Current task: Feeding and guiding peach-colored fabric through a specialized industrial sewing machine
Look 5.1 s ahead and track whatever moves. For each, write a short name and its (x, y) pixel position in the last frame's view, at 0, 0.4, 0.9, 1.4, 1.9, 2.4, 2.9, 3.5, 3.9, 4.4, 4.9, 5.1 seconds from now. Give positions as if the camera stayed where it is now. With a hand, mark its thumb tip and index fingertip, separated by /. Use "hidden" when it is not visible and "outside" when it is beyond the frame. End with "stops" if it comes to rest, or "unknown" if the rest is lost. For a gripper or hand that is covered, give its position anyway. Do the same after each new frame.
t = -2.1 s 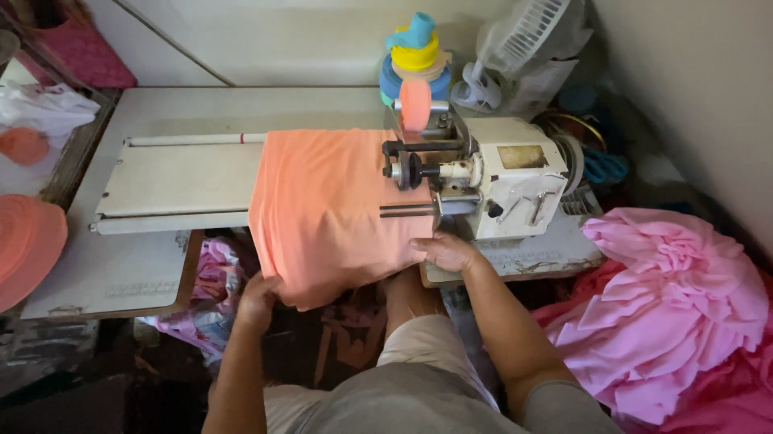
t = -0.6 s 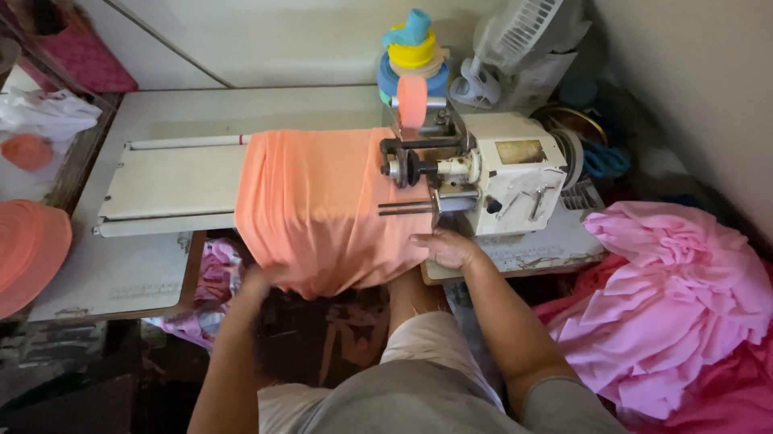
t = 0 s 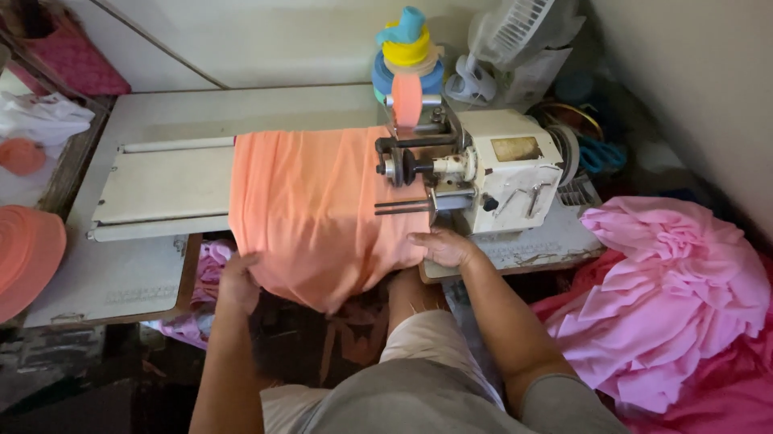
left hand: (267, 256)/(262, 248) (259, 258)/(260, 249) (283, 270)/(278, 275) (289, 255)/(279, 252) (272, 263)/(266, 253) (273, 263)/(268, 253) (267, 270)/(265, 258) (275, 270)/(271, 260) (269, 261)/(266, 253) (284, 267)/(277, 257) (274, 257)/(275, 249) (278, 265)/(271, 258)

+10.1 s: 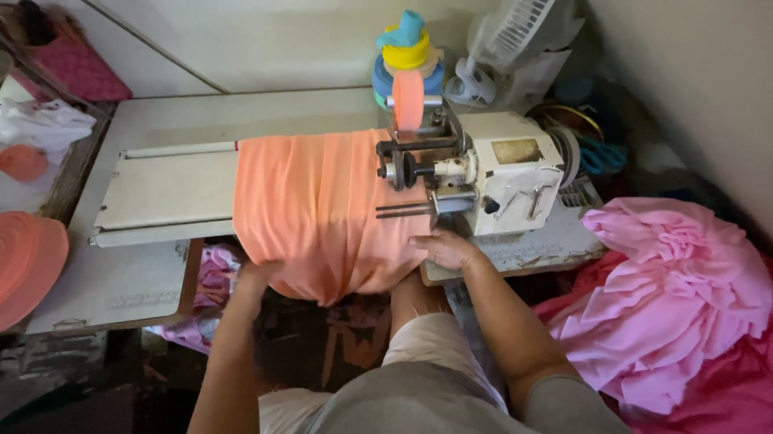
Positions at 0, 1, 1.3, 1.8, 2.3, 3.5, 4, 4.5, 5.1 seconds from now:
left hand: (275, 266)/(268, 257) (274, 257)/(271, 259) (291, 270)/(283, 267) (351, 209)/(347, 194) (351, 186)/(353, 171) (341, 216)/(357, 204) (286, 253)/(275, 252) (264, 255)/(275, 251) (281, 270)/(276, 263)
right hand: (413, 240)/(404, 234) (410, 236)/(400, 230) (410, 233)/(402, 227) (416, 243)/(416, 240) (414, 199)/(423, 196) (420, 237)/(419, 227) (418, 239)/(420, 241) (416, 245)/(413, 245) (413, 241)/(409, 242)

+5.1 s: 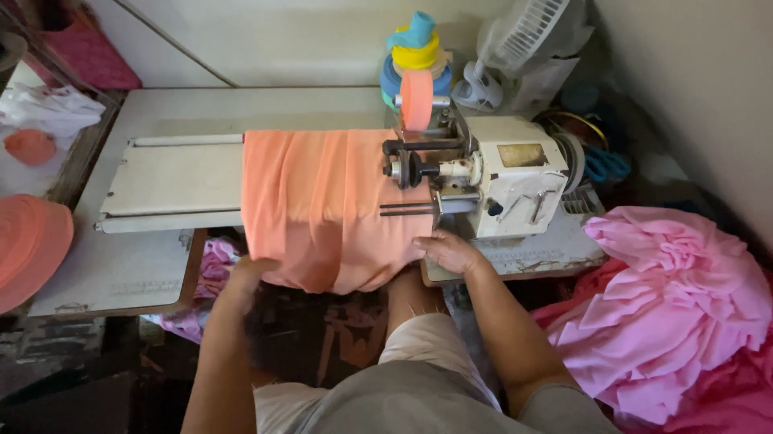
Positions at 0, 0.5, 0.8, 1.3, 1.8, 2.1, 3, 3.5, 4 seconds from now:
peach-colored fabric: (333, 211) (330, 211) (329, 221) (328, 209) (322, 220) (313, 223) (302, 217) (306, 215) (311, 216)
left hand: (279, 263)/(274, 256) (267, 260)/(263, 254) (264, 259)/(267, 250) (270, 248)/(265, 235) (266, 269)/(271, 264) (222, 275)/(220, 264) (356, 191)/(353, 183) (355, 189)/(354, 180) (334, 193)/(341, 178)
right hand: (412, 239)/(408, 240) (414, 238)/(408, 240) (411, 241)/(406, 243) (412, 230)/(408, 230) (415, 242)/(411, 241) (416, 244)/(414, 244) (415, 192)/(426, 193) (424, 189)/(424, 173) (431, 232)/(430, 228)

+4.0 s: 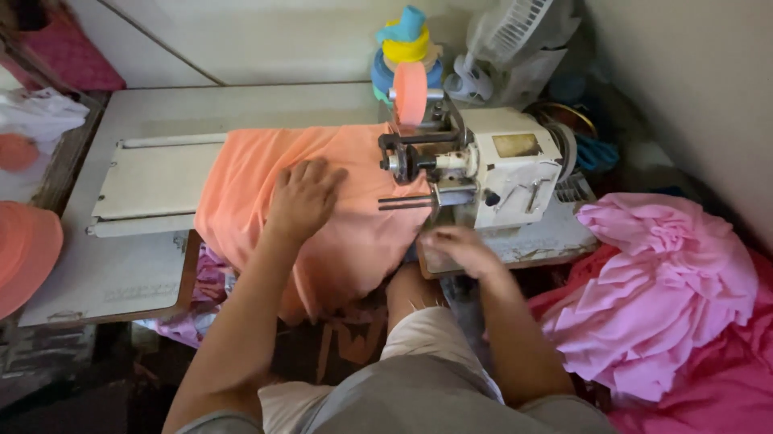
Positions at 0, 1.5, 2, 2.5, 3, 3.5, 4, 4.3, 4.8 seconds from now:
left hand: (334, 191)/(339, 175) (265, 253)/(258, 248) (204, 256)/(216, 235) (256, 258)/(259, 253) (264, 262)/(248, 254) (266, 256)/(259, 255) (276, 264)/(267, 257) (292, 283)/(284, 280) (278, 273)/(274, 272)
right hand: (432, 226)/(430, 222) (419, 234)/(422, 237) (421, 229)/(415, 221) (419, 235)/(412, 231) (413, 238)/(403, 233) stops

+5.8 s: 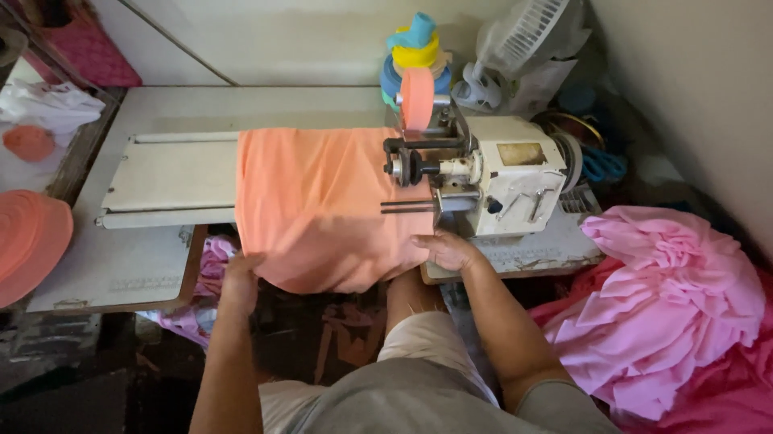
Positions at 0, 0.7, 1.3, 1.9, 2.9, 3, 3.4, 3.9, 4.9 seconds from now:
left hand: (271, 261)/(270, 254) (271, 260)/(276, 257) (275, 259)/(278, 247) (278, 254)/(280, 250) (281, 251)/(280, 243) (274, 246)/(275, 235) (286, 256)/(287, 246) (287, 259)/(284, 256) (287, 254)/(283, 255)

